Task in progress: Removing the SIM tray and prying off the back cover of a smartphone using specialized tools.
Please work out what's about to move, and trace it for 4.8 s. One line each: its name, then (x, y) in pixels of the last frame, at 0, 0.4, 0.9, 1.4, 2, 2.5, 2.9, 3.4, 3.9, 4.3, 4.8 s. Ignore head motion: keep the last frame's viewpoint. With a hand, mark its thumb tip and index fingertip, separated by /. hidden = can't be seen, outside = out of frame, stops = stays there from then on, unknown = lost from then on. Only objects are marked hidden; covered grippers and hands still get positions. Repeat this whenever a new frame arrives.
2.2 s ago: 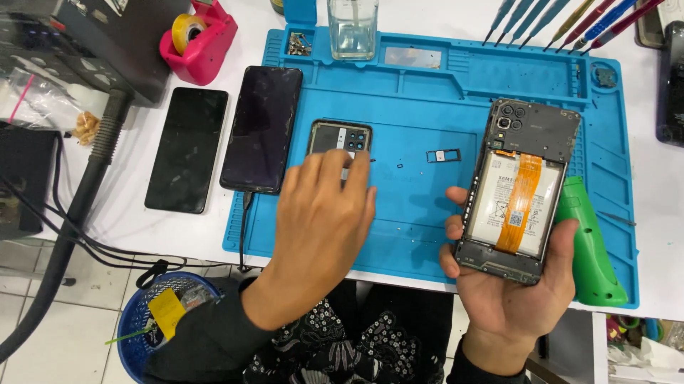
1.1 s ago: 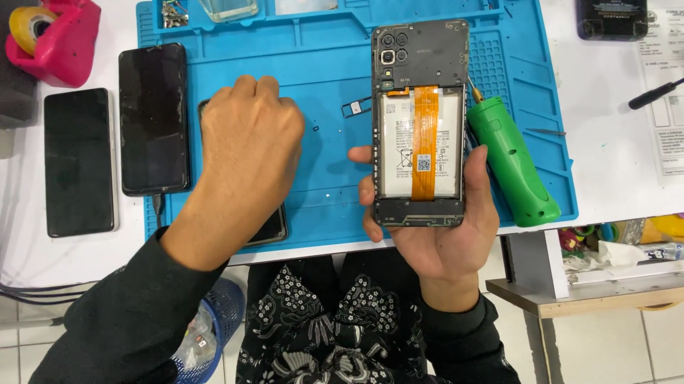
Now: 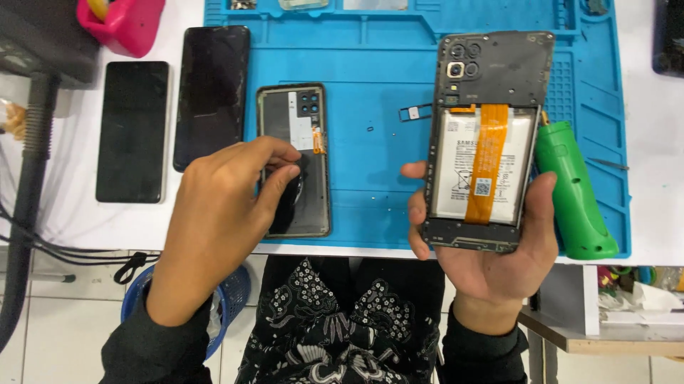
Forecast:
opened smartphone with exposed battery: (486, 142) (481, 144) (480, 143) (483, 143) (484, 143) (491, 144) (490, 145) (498, 143) (472, 139) (469, 140) (447, 173)
black phone back cover: (294, 160) (294, 160) (294, 160) (294, 160) (294, 160) (294, 158) (290, 153) (338, 110) (340, 129) (357, 140) (348, 138)
left hand: (295, 171)/(293, 160) (254, 156)/(270, 150) (292, 190)/(282, 189) (283, 159)/(273, 166) (289, 162)/(278, 166) (333, 206)/(287, 175) (304, 204)/(254, 146) (284, 143)/(339, 121) (295, 149)/(356, 132) (315, 160)/(358, 157) (307, 159)/(363, 137)
right hand: (549, 178)/(457, 132) (540, 180)/(454, 129) (541, 182)/(453, 130) (541, 180)/(455, 129) (547, 178)/(455, 131) (553, 180)/(459, 131) (553, 182)/(462, 129) (563, 182)/(471, 125) (544, 182)/(449, 124) (543, 176)/(446, 123) (519, 195)/(420, 153)

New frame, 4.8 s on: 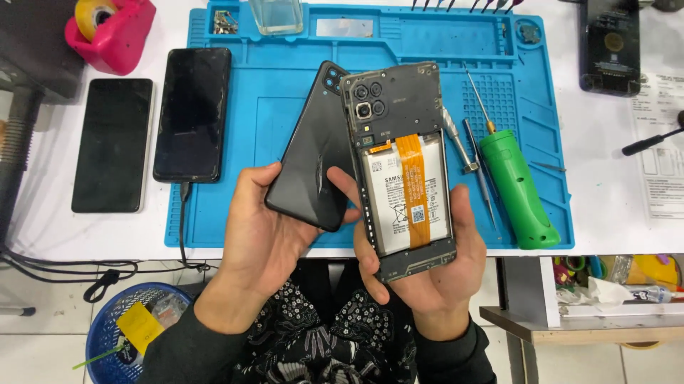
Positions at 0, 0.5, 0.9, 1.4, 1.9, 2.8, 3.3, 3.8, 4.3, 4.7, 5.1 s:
opened smartphone with exposed battery: (402, 171) (460, 134) (454, 136) (453, 136) (452, 137) (451, 139) (448, 140) (467, 135) (459, 136) (490, 137) (547, 172)
black phone back cover: (318, 147) (309, 121) (315, 114) (305, 113) (303, 113) (320, 114) (328, 124) (364, 155) (366, 156) (357, 122) (368, 153)
left hand: (279, 161)/(330, 143) (278, 146)/(308, 114) (299, 159)/(305, 122) (299, 155)/(295, 119) (299, 155)/(296, 122) (314, 174)/(312, 133) (320, 180)/(315, 145) (347, 192)/(351, 156) (358, 171)/(363, 144) (338, 163)/(338, 131) (328, 136)/(337, 153)
right hand: (461, 187)/(378, 154) (510, 166)/(449, 105) (502, 157)/(445, 112) (501, 155)/(441, 112) (499, 160)/(441, 116) (496, 161)/(438, 118) (497, 163)/(432, 118) (513, 173)/(455, 134) (508, 170)/(444, 136) (532, 183)/(472, 116) (586, 249)/(520, 150)

